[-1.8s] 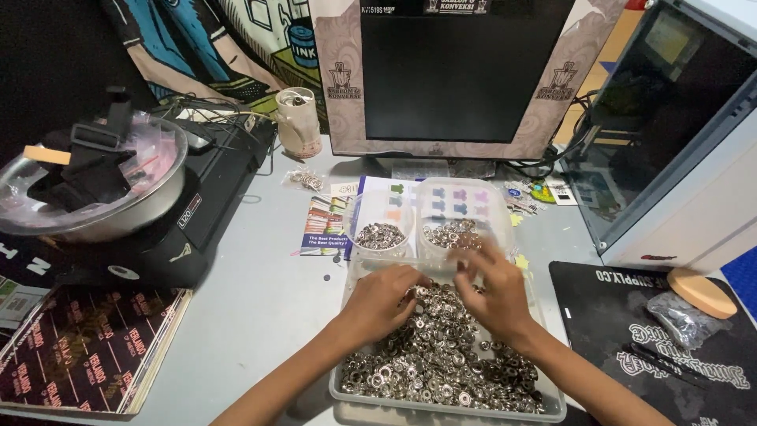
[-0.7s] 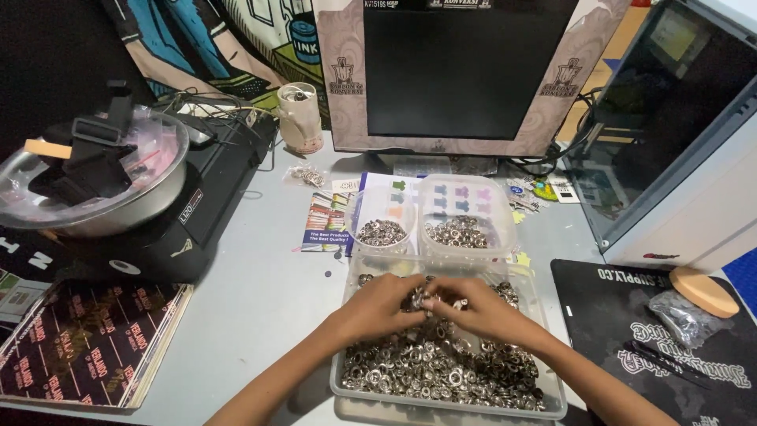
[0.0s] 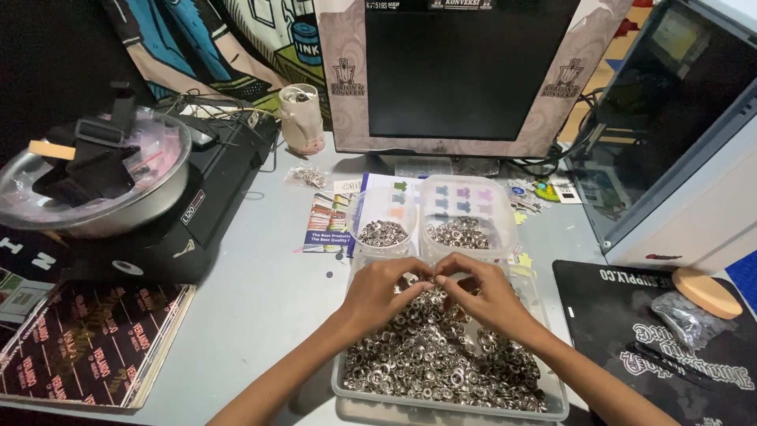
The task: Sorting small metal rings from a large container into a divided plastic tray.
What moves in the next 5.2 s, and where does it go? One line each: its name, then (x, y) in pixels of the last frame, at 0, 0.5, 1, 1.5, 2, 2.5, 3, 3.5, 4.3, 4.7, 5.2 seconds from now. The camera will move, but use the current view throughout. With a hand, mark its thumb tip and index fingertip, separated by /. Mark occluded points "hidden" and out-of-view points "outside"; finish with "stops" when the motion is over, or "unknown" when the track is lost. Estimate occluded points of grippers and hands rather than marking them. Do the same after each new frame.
small metal ring: (432, 280) (432, 281) (427, 279) (445, 260) hidden hidden hidden hidden hidden hidden hidden
left hand: (430, 286)/(430, 274) (428, 291)/(429, 269) (423, 287)/(425, 270) (421, 305)/(428, 290) (420, 330)/(428, 326) (423, 306)/(425, 296) (426, 288)/(427, 281) (419, 323)/(433, 316) (411, 318)/(417, 317) (415, 320)/(418, 319) (426, 294)/(432, 283)
right hand: (439, 283)/(434, 279) (438, 287)/(435, 277) (436, 283)/(431, 275) (451, 271)/(447, 262) (464, 259)/(464, 225) (452, 277)/(441, 276) (442, 286)/(435, 280) (464, 257)/(460, 227) (446, 318)/(434, 312) (448, 329)/(437, 314) (438, 316)/(432, 300)

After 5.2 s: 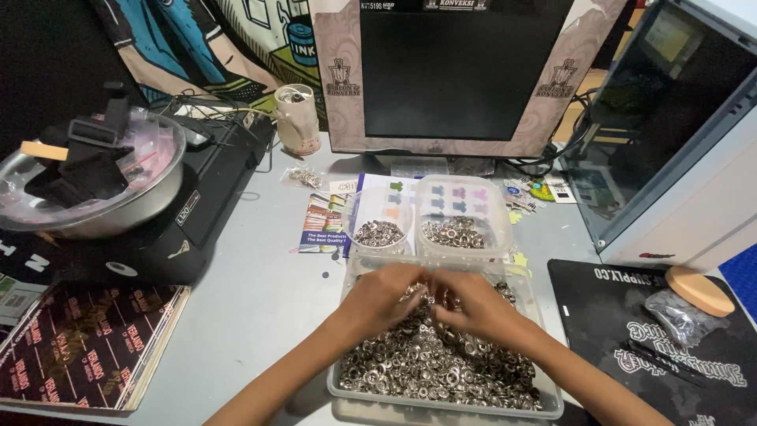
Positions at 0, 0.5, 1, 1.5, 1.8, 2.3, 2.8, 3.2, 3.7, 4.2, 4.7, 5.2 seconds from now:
left hand: (422, 294)/(428, 283) (420, 286)/(424, 280) (379, 242)/(386, 228) (419, 289)/(426, 282) (433, 297)/(433, 277) (425, 287)/(424, 276) (425, 284)/(427, 281) (426, 288)/(430, 282) (428, 288)/(430, 279) (426, 286)/(428, 283) (424, 286)/(425, 283) (429, 295)/(422, 293)
right hand: (434, 315)/(428, 299) (435, 286)/(447, 272) (432, 332)/(420, 326) (433, 319)/(424, 309) (433, 288)/(437, 273) (434, 284)/(438, 270) (433, 289)/(438, 268) (432, 289)/(438, 262) (432, 289)/(440, 258) (430, 290)/(441, 258) (429, 292)/(432, 252) (428, 299)/(430, 256)

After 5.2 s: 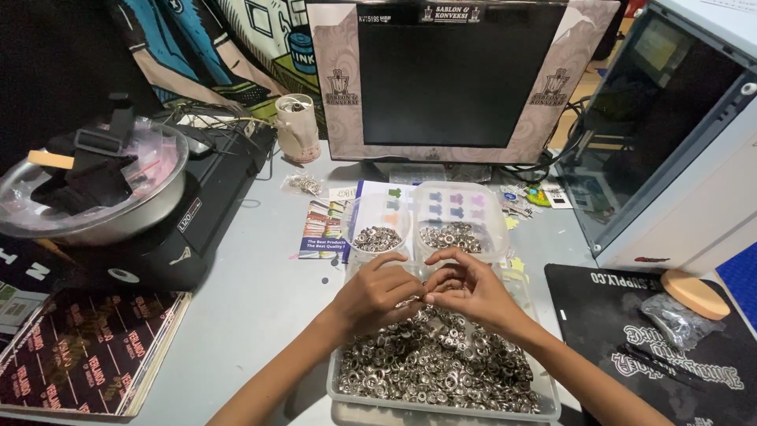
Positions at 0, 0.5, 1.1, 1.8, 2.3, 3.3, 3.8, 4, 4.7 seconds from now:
small metal ring: (422, 295) (424, 278) (421, 267) (417, 269) (418, 272) hidden hidden hidden hidden
left hand: (427, 299)/(419, 298) (415, 276)/(421, 273) (410, 270)/(417, 261) (417, 276)/(421, 259) (418, 275)/(420, 267) (402, 268)/(406, 261) (404, 271)/(410, 263) (404, 272)/(409, 265) (422, 289)/(426, 279)
right hand: (426, 304)/(428, 261) (427, 289)/(431, 266) (431, 283)/(429, 272) (435, 281)/(425, 267) (431, 293)/(428, 264) (422, 365)/(422, 360) (423, 335)/(427, 327) (435, 349)/(425, 349) (434, 293)/(428, 280)

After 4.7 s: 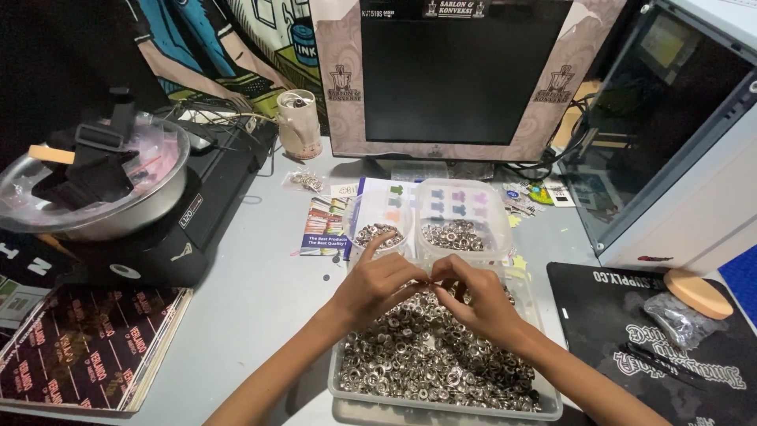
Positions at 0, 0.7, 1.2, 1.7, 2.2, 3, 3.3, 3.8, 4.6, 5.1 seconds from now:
small metal ring: hidden hidden hidden (426, 287) (426, 284) (445, 266) hidden hidden hidden hidden
left hand: (425, 287)/(428, 277) (388, 247)/(387, 217) (415, 276)/(427, 258) (428, 293)/(432, 277) (428, 292)/(430, 272) (411, 279)/(433, 256) (412, 278)/(433, 259) (413, 278)/(423, 270) (412, 275)/(419, 272) (423, 289)/(429, 271)
right hand: (436, 291)/(430, 278) (425, 386)/(398, 364) (438, 337)/(428, 330) (435, 299)/(423, 289) (435, 292)/(425, 281) (452, 274)/(439, 270) (453, 273)/(448, 241) (424, 381)/(399, 351) (439, 298)/(431, 295) (437, 290)/(431, 276)

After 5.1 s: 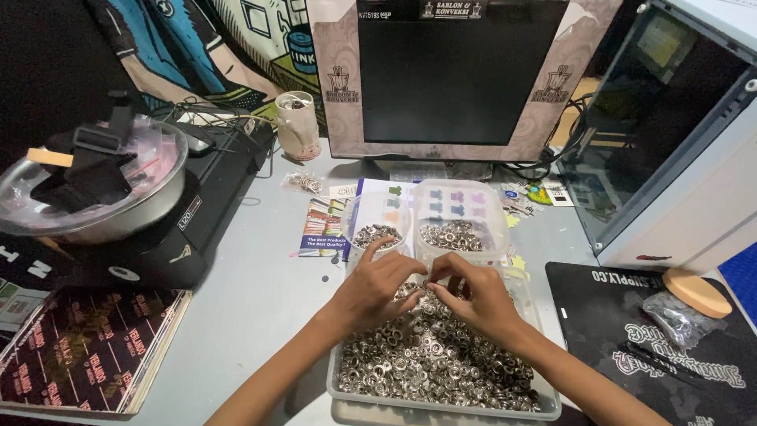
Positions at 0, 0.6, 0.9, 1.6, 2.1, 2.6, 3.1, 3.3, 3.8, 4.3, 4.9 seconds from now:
small metal ring: hidden hidden hidden hidden (415, 297) (424, 282) (423, 286) (425, 282) (463, 241) hidden hidden
left hand: (421, 289)/(427, 272) (381, 241)/(383, 243) (381, 248)/(383, 224) (385, 253)/(389, 228) (408, 271)/(418, 263) (414, 276)/(421, 267) (426, 290)/(426, 277) (425, 286)/(426, 276) (424, 284)/(425, 273) (413, 275)/(421, 267) (413, 276)/(423, 271)
right hand: (435, 290)/(429, 277) (445, 299)/(435, 284) (491, 309)/(447, 283) (422, 357)/(414, 347) (424, 300)/(415, 295) (431, 290)/(414, 283) (430, 291)/(429, 283) (429, 289)/(427, 277) (465, 250)/(456, 234) (413, 391)/(396, 373) (447, 300)/(430, 290)

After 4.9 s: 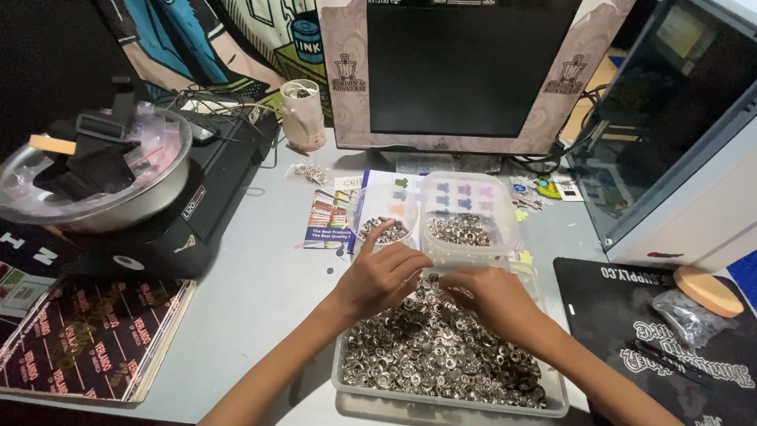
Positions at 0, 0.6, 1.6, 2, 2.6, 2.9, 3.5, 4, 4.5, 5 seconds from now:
left hand: (420, 271)/(430, 266) (432, 295)/(436, 286) (377, 225)/(382, 213) (418, 270)/(427, 259) (426, 291)/(433, 276) (420, 294)/(422, 283) (411, 310)/(414, 292) (411, 309)/(414, 295) (415, 306)/(412, 297) (408, 292)/(415, 284)
right hand: (454, 295)/(436, 285) (433, 294)/(429, 290) (425, 362)/(412, 341) (435, 331)/(432, 326) (433, 295)/(433, 290) (441, 292)/(437, 291) (471, 259)/(462, 242) (478, 323)/(460, 298) (445, 366)/(465, 362) (435, 298)/(429, 295)

